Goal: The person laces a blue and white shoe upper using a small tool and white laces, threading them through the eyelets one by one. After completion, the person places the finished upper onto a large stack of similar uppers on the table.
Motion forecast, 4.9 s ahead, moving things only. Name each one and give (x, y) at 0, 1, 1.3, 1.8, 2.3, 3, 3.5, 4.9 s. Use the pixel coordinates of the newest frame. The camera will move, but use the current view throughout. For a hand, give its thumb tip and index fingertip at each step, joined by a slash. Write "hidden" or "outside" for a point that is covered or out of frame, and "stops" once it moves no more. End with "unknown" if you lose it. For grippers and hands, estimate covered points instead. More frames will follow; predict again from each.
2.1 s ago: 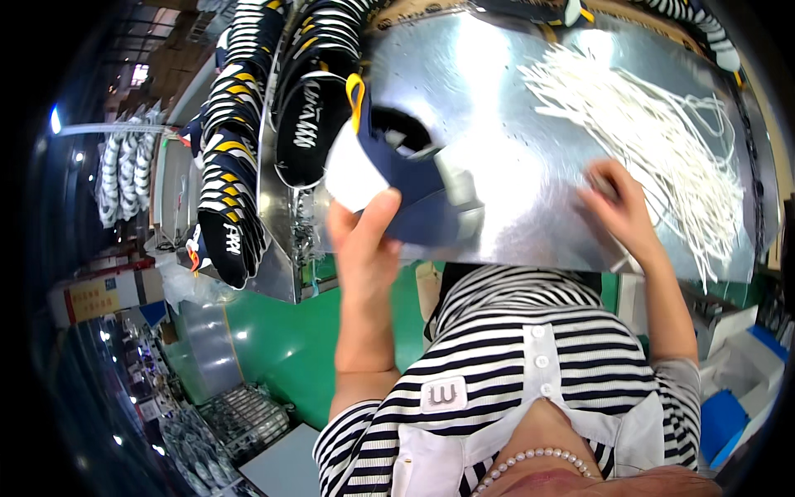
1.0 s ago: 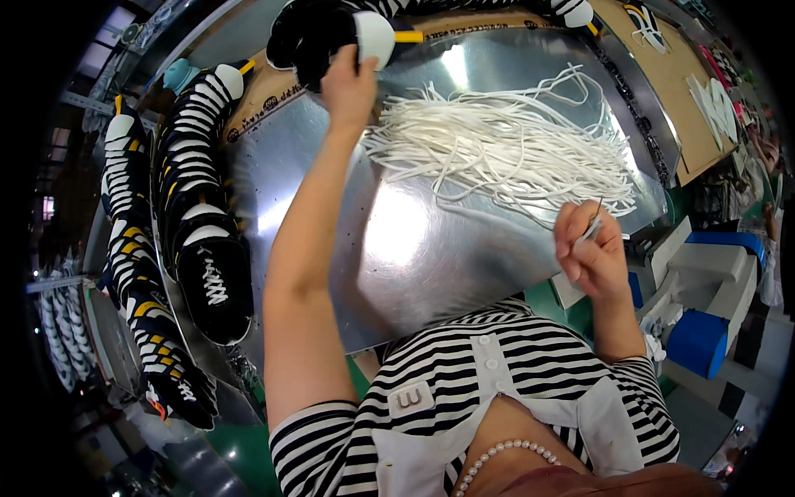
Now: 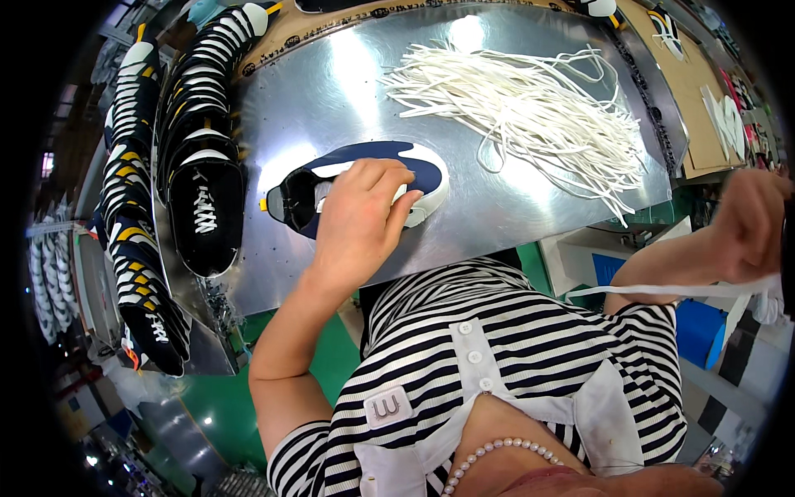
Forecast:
navy and white shoe upper: (354, 186) (367, 169) (367, 177) (364, 178) (356, 190) (346, 178) (329, 158) (374, 176)
white shoelace: hidden (427, 211) (433, 219) (422, 217) (417, 225) (401, 217) (424, 181) (397, 153)
left hand: (408, 194)/(404, 179) (382, 159)/(400, 163) (392, 165)/(396, 168) (393, 169)/(395, 165) (387, 185)/(391, 179) (374, 200)/(365, 188) (335, 160)/(325, 144) (399, 180)/(389, 171)

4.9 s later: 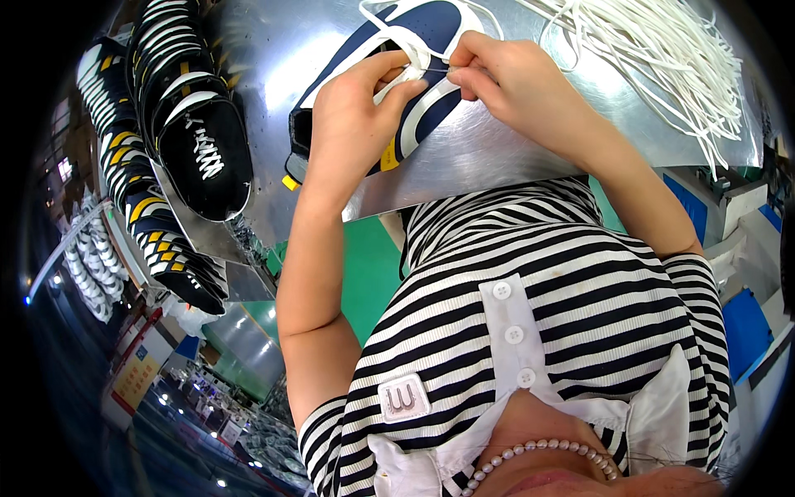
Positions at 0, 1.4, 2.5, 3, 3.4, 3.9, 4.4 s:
navy and white shoe upper: (388, 77) (344, 63) (365, 85) (398, 86) (383, 95) (379, 96) (374, 102)
white shoelace: (412, 45) (442, 130) (435, 153) (296, 129) (357, 151) (364, 146) (402, 116)
small lacing hook tool: (452, 72) outside (480, 40) (537, 42) (478, 40) (440, 32) (491, 35)
left hand: (420, 80)/(407, 69) (386, 97)/(393, 70) (366, 82)/(363, 80) (187, 223)/(186, 227) (301, 134)/(302, 125) (312, 125)/(316, 116) (373, 82)/(375, 79)
right hand: (455, 80)/(463, 70) (462, 17)/outside (444, 58)/(465, 44) (495, 53)/(505, 37) (445, 61)/(458, 43) (428, 45)/(439, 37) (452, 45)/(437, 43)

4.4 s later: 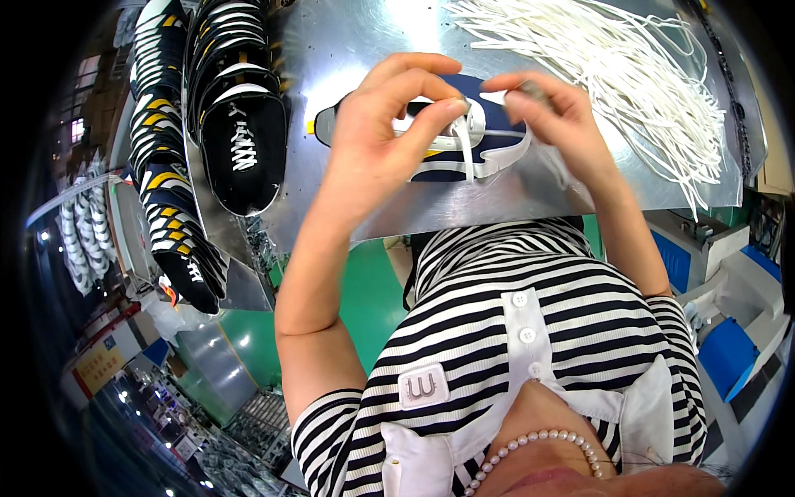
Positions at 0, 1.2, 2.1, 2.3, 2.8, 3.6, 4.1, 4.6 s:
white shoelace: (465, 139) (483, 172) (474, 170) (489, 163) (489, 146) (477, 129) stops
small lacing hook tool: (534, 92) (484, 127) hidden hidden hidden (513, 143) (485, 163) (490, 161)
left hand: (450, 107)/(449, 107) (460, 130)/(454, 126) (461, 135)/(467, 144) (453, 128)/(463, 144) (462, 138)/(460, 128) (464, 161)/(438, 147) (469, 165)/(448, 155) (471, 166)/(453, 161)
right hand: (506, 94)/(492, 91) (469, 141)/(474, 108) (476, 134)/(482, 108) (490, 120)/(496, 106) (472, 85)/(476, 74) (499, 141)/(492, 116) (489, 164)/(497, 146) (492, 164)/(502, 147)

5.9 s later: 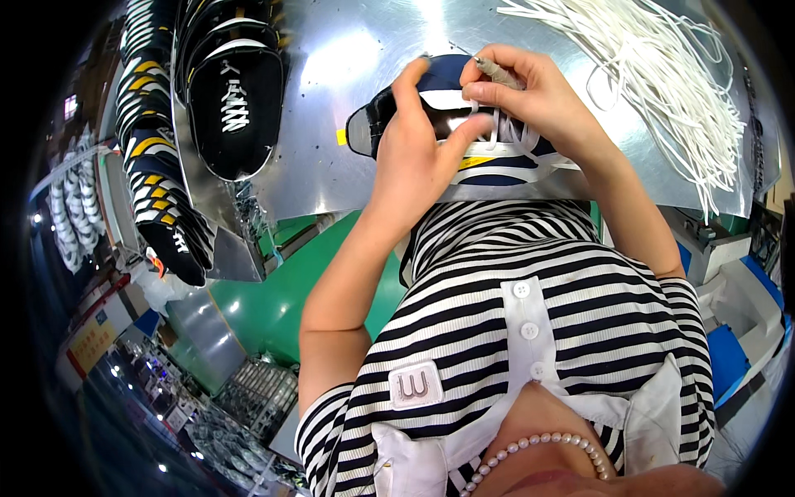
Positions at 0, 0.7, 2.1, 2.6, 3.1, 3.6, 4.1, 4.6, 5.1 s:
navy and white shoe upper: (453, 119) (461, 120) (465, 69) (479, 61) (462, 88) (465, 85) (472, 86) (477, 98) (462, 111)
white shoelace: (499, 127) (489, 134) (502, 108) (517, 106) (505, 82) (506, 75) (498, 76) (508, 111) (497, 140)
small lacing hook tool: (496, 72) (495, 111) (576, 159) (534, 196) (537, 73) (543, 133) (540, 133) (533, 137) (495, 107)
left hand: (488, 129)/(428, 75) (472, 121)/(450, 85) (475, 87)/(465, 63) (487, 101)/(482, 70) (492, 119)/(478, 101) (496, 116)/(473, 100) (499, 120)/(477, 105) (489, 136)/(484, 129) (482, 141)/(488, 139)
right hand: (472, 93)/(468, 90) (497, 120)/(506, 104) (551, 169)/(544, 152) (511, 210)/(510, 206) (511, 78)/(513, 64) (536, 135)/(541, 126) (535, 133)/(538, 131) (532, 143)/(536, 133) (505, 121)/(498, 103)

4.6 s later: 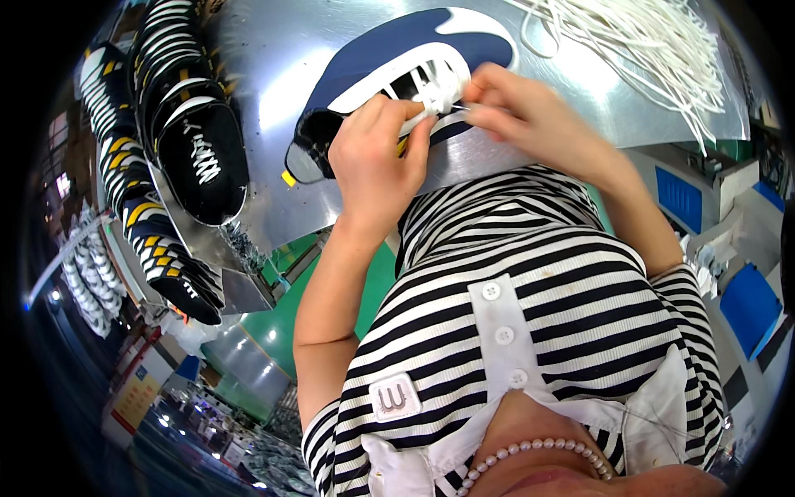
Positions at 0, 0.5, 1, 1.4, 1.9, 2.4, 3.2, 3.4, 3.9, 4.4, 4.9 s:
navy and white shoe upper: (400, 87) (389, 105) (405, 95) (390, 107) (397, 103) (405, 104) (403, 100) (400, 102) (406, 102) (413, 101) (411, 80)
white shoelace: (437, 89) (434, 122) (444, 81) (432, 98) (436, 98) (441, 106) (439, 96) (435, 102) (434, 98) (427, 107) (434, 71)
small lacing hook tool: (472, 108) (424, 89) (430, 67) (435, 48) (457, 76) (431, 78) (449, 77) (440, 80) (483, 47) (449, 92) (461, 108)
left hand: (426, 121)/(416, 116) (420, 128)/(421, 125) (434, 134)/(419, 107) (413, 85)/(371, 67) (415, 90)/(375, 71) (418, 96)/(381, 70) (418, 92)/(376, 68) (412, 97)/(379, 70) (406, 98)/(367, 65) (414, 104)/(381, 69) (393, 62)/(372, 43)
right hand: (472, 115)/(476, 102) (438, 101)/(427, 84) outside (408, 67)/(406, 51) (452, 83)/(457, 74) (431, 83)/(437, 67) (451, 75)/(452, 56) (440, 80)/(444, 57) (471, 64)/(466, 52) (444, 94)/(425, 77) (441, 124)/(430, 109)

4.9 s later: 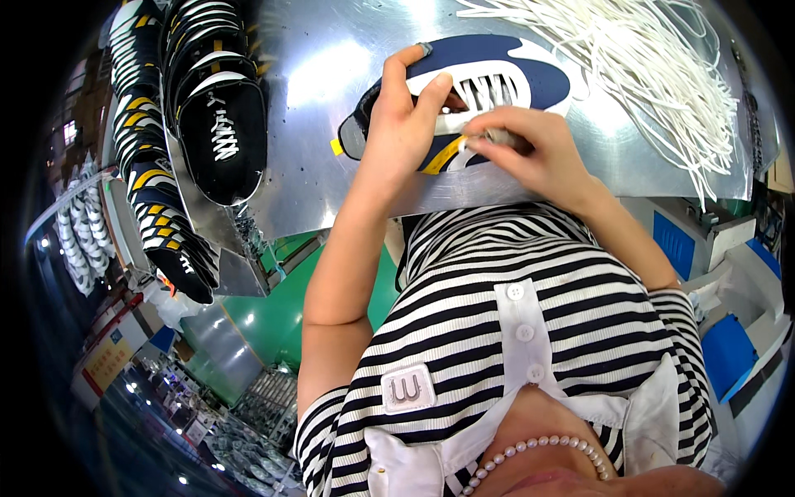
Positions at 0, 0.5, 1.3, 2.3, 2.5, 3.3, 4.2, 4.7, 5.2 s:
navy and white shoe upper: (457, 99) (454, 107) (458, 103) (455, 127) (435, 142) (220, 189) (224, 114) (224, 114) (246, 115)
white shoelace: (482, 97) (480, 103) (484, 94) (494, 118) (462, 105) (220, 192) (218, 118) (218, 118) (239, 117)
small lacing hook tool: (499, 137) (519, 127) (507, 133) (516, 74) hidden hidden hidden hidden hidden
long stack of nested shoe uppers: (209, 50) (209, 50) (209, 50) (209, 50) (209, 50) (209, 50) (209, 50) (209, 50) (174, 52)
left hand: (447, 80)/(428, 56) (459, 144)/(444, 118) (476, 131)/(461, 112) (415, 207)/(379, 185) (380, 183)/(399, 159) (257, 130)/(242, 133) (290, 70)/(262, 66) (187, 267)/(193, 258) (204, 112)/(233, 105)
right hand: (478, 147)/(471, 132) (483, 129)/(483, 129) (503, 138)/(510, 134) (510, 84)/(507, 65) (481, 74)/(472, 57) (624, 13)/(628, 4) outside (242, 40)/(234, 40) outside

